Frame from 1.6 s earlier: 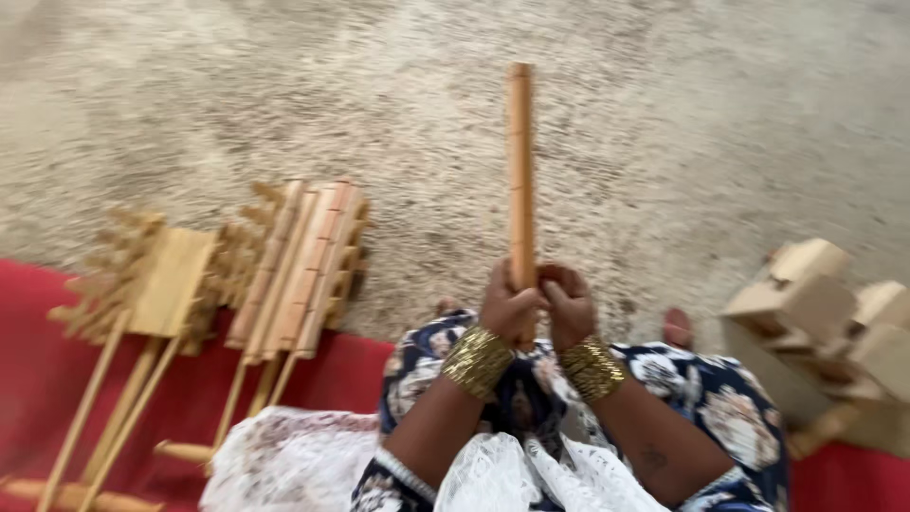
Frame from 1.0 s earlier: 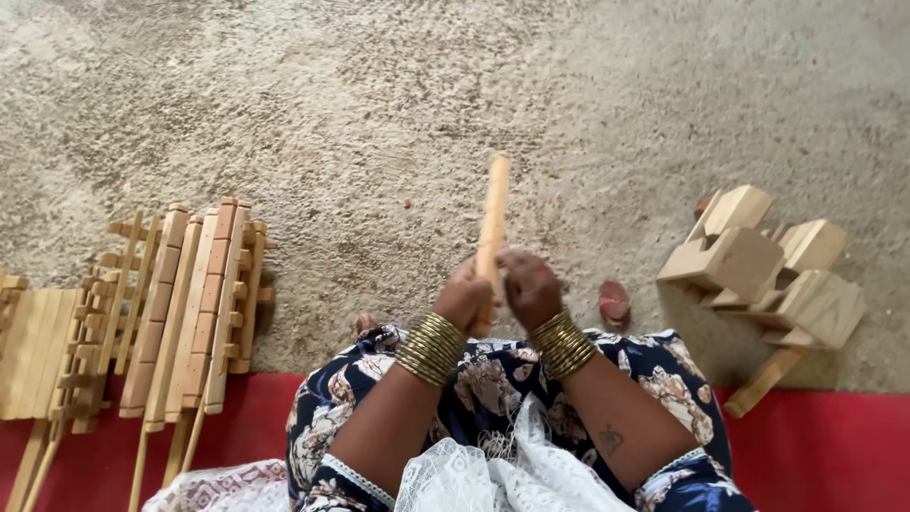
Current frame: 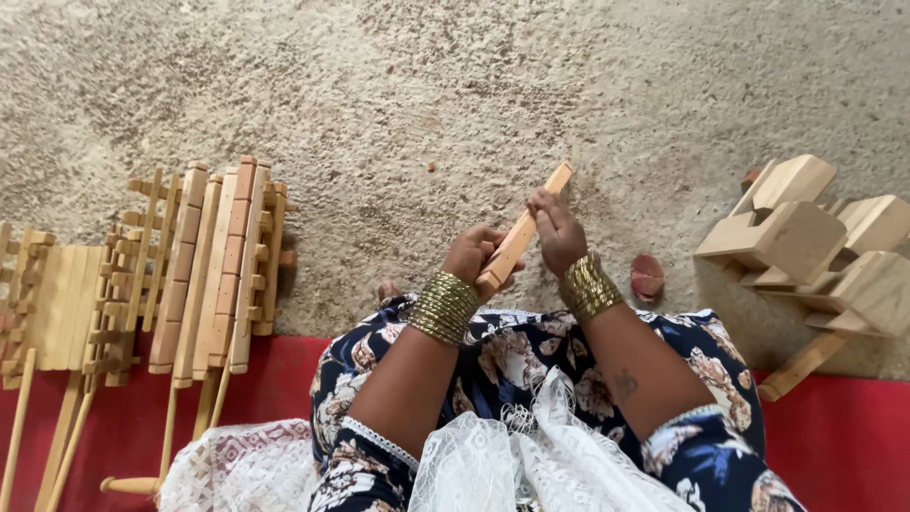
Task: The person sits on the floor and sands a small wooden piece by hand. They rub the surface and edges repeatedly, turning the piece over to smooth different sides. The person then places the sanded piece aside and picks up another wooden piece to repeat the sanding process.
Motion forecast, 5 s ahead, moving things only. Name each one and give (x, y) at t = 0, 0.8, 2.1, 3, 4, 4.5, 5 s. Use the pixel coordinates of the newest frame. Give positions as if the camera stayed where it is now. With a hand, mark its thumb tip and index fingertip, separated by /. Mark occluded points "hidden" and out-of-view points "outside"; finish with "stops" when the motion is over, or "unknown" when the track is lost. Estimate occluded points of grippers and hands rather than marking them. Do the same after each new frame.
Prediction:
grooved wooden stick: (525, 230) (509, 211) (517, 205) (507, 200) (513, 204) stops
left hand: (497, 233)/(519, 242) (443, 221)/(456, 215) (455, 217)/(462, 214) (453, 195)/(452, 187) (468, 207)/(470, 206) (464, 215)/(461, 218) (460, 231)/(449, 217)
right hand: (543, 210)/(538, 190) (508, 217)/(499, 211) (471, 229)/(463, 237) (524, 206)/(514, 191) (547, 219)/(537, 195) (568, 203)/(557, 188) (506, 229)/(485, 219)

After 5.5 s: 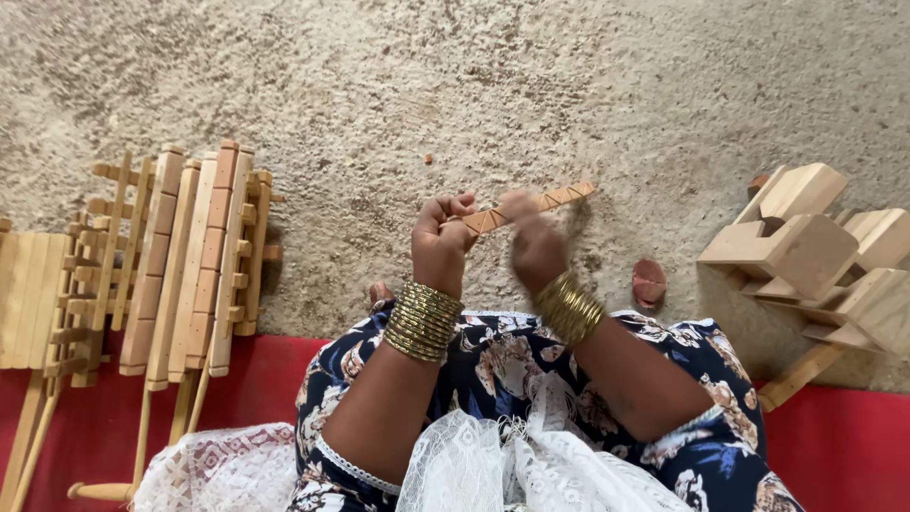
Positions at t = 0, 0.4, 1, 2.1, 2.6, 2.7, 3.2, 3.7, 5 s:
grooved wooden stick: (520, 209) (519, 206) (516, 206) (514, 203) (495, 201) (492, 201) (501, 205) stops
left hand: (463, 228)/(464, 214) (450, 209)/(450, 204) (437, 200)/(443, 199) (473, 207)/(457, 197) (416, 194)/(415, 183) (411, 194)/(415, 185) (440, 207)/(444, 195) (435, 181)/(443, 194) (439, 184)/(446, 188)
right hand: (525, 216)/(506, 203) (567, 207)/(552, 186) (503, 218)/(483, 200) (495, 208)/(487, 203) (543, 182)/(527, 175) (499, 199)/(488, 189) (554, 190)/(542, 162) (529, 199)/(517, 185) (510, 197)/(490, 186)

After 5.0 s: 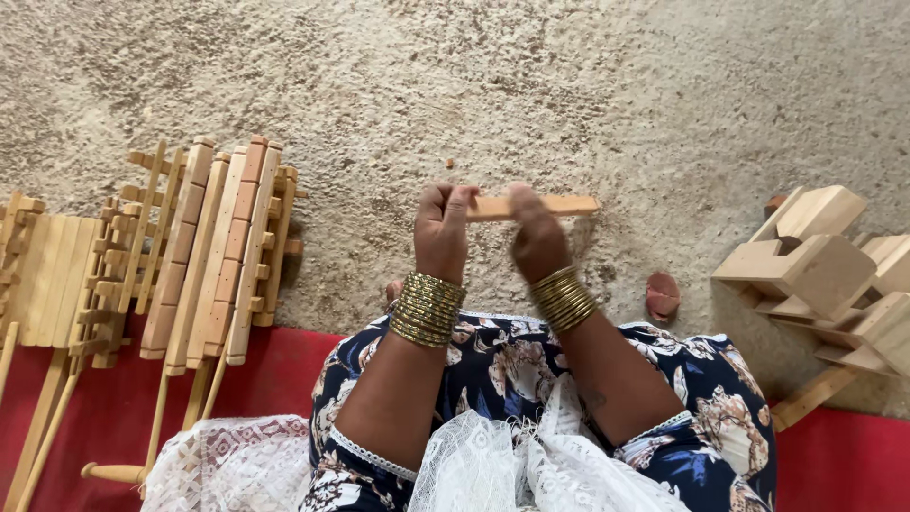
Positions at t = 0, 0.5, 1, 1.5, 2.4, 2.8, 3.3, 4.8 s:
left hand: (460, 188)/(467, 193) (441, 191)/(443, 184) (485, 206)/(485, 195) (478, 198)/(487, 204) (474, 203)/(469, 197) (468, 199)/(464, 205) (473, 212)/(472, 210) (495, 227)/(499, 227)
right hand: (529, 205)/(510, 193) (537, 213)/(515, 201) (597, 217)/(583, 195) (545, 209)/(531, 205) (585, 207)/(575, 192) (538, 212)/(525, 200) (539, 205)/(528, 198) (533, 216)/(530, 211)

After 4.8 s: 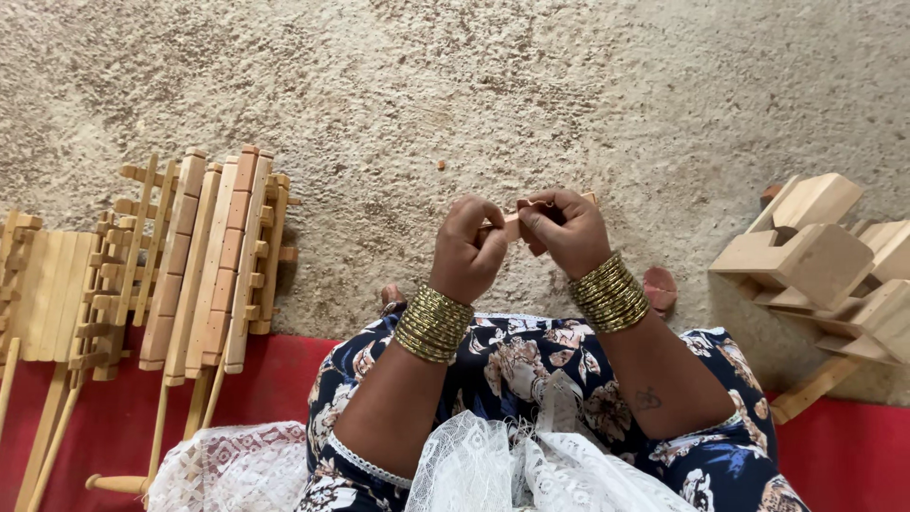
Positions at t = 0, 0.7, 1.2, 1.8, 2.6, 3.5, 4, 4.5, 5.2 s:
small folded sandpaper piece: (535, 208) (547, 204) (579, 201) (566, 206) (589, 202) (593, 203) (597, 199) (593, 205) (591, 208)
left hand: (488, 227)/(492, 227) (479, 226)/(478, 216) (482, 215)/(464, 205) (472, 210)/(461, 197) (465, 208)/(459, 205) (476, 220)/(482, 217) stops
right hand: (526, 215)/(523, 210) (540, 204)/(542, 201) (571, 202)/(569, 204) (559, 208)/(560, 209) (583, 192)/(587, 190) (588, 203)/(584, 195) (598, 192)/(593, 182) (589, 206)/(590, 204) (583, 206)/(588, 208)

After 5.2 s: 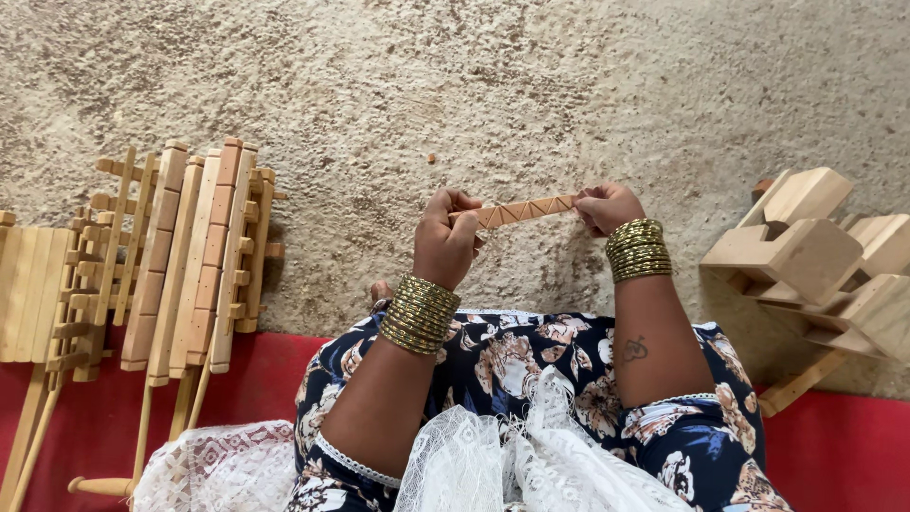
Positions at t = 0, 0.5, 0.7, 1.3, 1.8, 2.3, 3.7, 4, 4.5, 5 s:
right hand: (575, 199)/(580, 201) (584, 191)/(589, 193) (584, 191)/(587, 197) (582, 195)/(584, 204) (580, 197)/(581, 205) (576, 203)/(577, 208) (576, 201)/(577, 205) (565, 202)/(567, 209) (573, 197)/(560, 198) (571, 197)/(559, 197)

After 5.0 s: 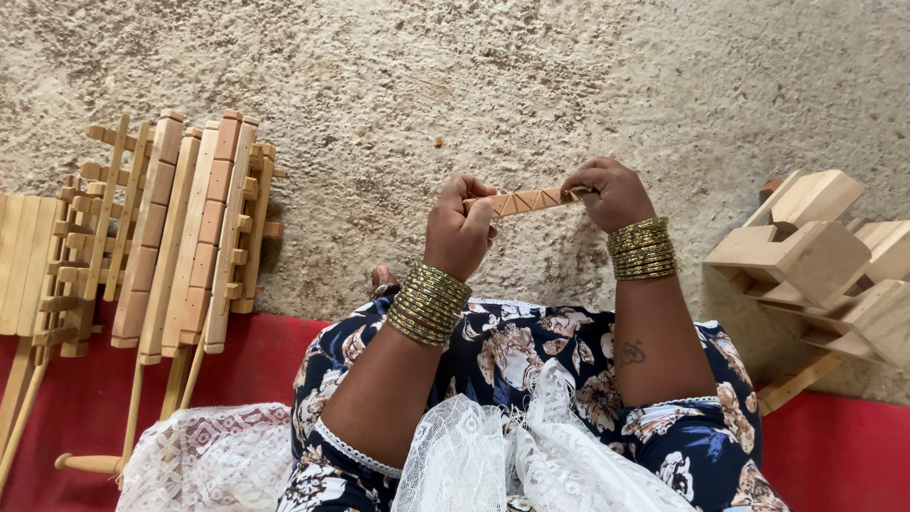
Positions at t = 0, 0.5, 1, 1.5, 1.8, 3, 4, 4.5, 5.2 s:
small folded sandpaper piece: (577, 191) (573, 198) (578, 194) (561, 183) (556, 184) (556, 202) (536, 198) (531, 196) (535, 221)
right hand: (577, 189)/(565, 188) (568, 198)/(558, 199) (567, 199)/(570, 193) (555, 188)/(555, 188) (553, 188)/(549, 192) (554, 202)/(546, 195) (535, 201)/(529, 194) (533, 192)/(526, 195) (510, 208)/(508, 207)

